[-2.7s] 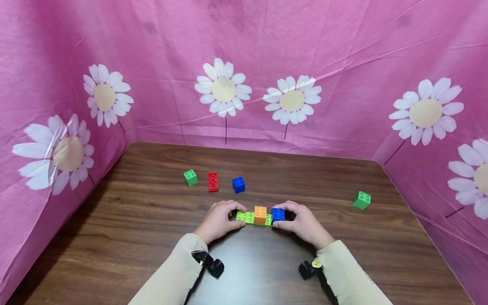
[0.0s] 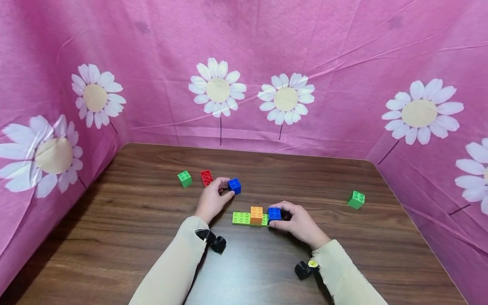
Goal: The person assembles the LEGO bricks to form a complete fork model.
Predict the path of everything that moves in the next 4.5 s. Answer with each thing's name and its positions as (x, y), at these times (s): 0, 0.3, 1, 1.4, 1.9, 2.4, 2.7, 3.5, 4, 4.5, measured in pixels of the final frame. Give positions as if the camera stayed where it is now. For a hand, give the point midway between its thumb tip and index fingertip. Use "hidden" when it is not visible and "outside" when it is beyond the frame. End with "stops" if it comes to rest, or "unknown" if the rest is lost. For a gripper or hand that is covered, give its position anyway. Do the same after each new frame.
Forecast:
blue square LEGO brick: (235, 186) (235, 190) (237, 203) (238, 208) (239, 212) stops
left hand: (236, 187) (236, 191) (237, 205) (239, 209) (240, 213) (243, 213) (245, 210) (246, 213) stops

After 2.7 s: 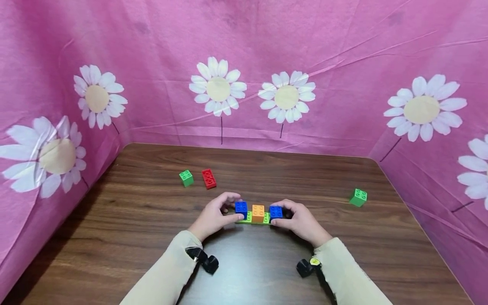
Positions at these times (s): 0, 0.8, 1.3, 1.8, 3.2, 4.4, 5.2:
left hand: (246, 208) (247, 212) (247, 214) (247, 214) (223, 190) (211, 179) (210, 179)

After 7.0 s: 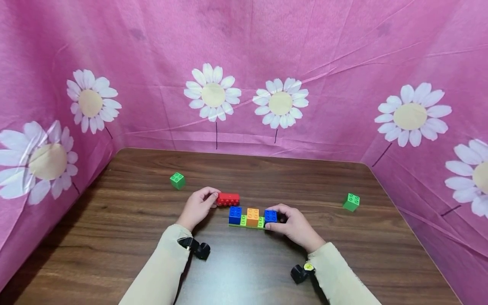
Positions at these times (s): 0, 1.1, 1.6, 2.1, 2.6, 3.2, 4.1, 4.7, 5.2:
blue square LEGO brick: (235, 215) (235, 215) (235, 215) (235, 215) (235, 215) (235, 215) (235, 215) (237, 212) (239, 205)
left hand: (223, 196) (230, 208) (227, 202) (227, 198) (225, 197) (223, 196) (226, 204) (229, 206) (235, 211)

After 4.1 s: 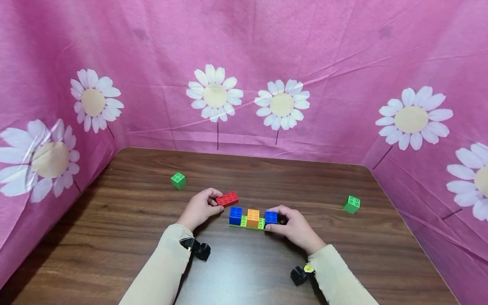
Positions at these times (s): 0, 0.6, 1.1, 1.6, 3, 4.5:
lime green LEGO plate with orange and blue bricks: (253, 220) (254, 218) (257, 213) (259, 210) (255, 214) (252, 216)
blue square LEGO brick: (236, 216) (238, 213) (239, 206) (240, 204) (237, 209) (234, 212)
red flat LEGO brick: (227, 199) (229, 202) (229, 209) (243, 220) (252, 227) (250, 227)
left hand: (226, 205) (230, 207) (235, 212) (241, 219) (245, 218) (245, 218)
right hand: (270, 223) (273, 221) (275, 216) (277, 213) (273, 217) (266, 220)

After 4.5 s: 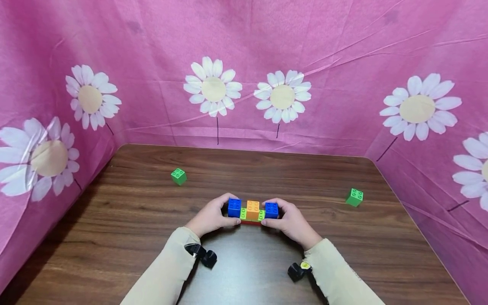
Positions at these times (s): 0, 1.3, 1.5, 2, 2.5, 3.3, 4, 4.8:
right hand: (267, 216) (267, 217) (268, 217) (270, 214) (275, 208) (313, 187) (338, 183) (358, 179)

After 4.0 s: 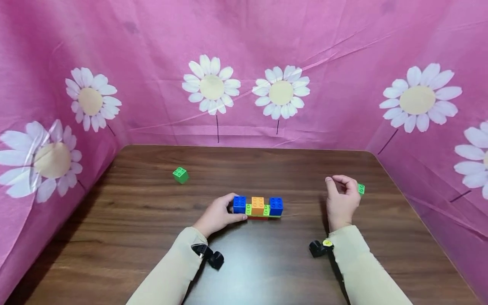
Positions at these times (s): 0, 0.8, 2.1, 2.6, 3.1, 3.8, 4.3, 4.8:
lime green LEGO plate with orange and blue bricks: (258, 208) hidden (257, 207) (257, 206) (255, 199) (254, 194) (255, 193) (259, 193)
blue square LEGO brick: (239, 204) hidden (239, 205) (238, 204) (236, 197) (235, 194) (236, 192) (239, 191)
red flat LEGO brick: (258, 218) hidden (257, 218) (256, 217) (255, 211) (255, 205) stops
green square LEGO brick: (361, 190) (361, 190) (356, 192) (352, 189) (336, 188) (295, 195) (273, 208) (263, 213)
right hand: (339, 178) (359, 173) (364, 188) (359, 187) (343, 186) (302, 197) (279, 207) (267, 209)

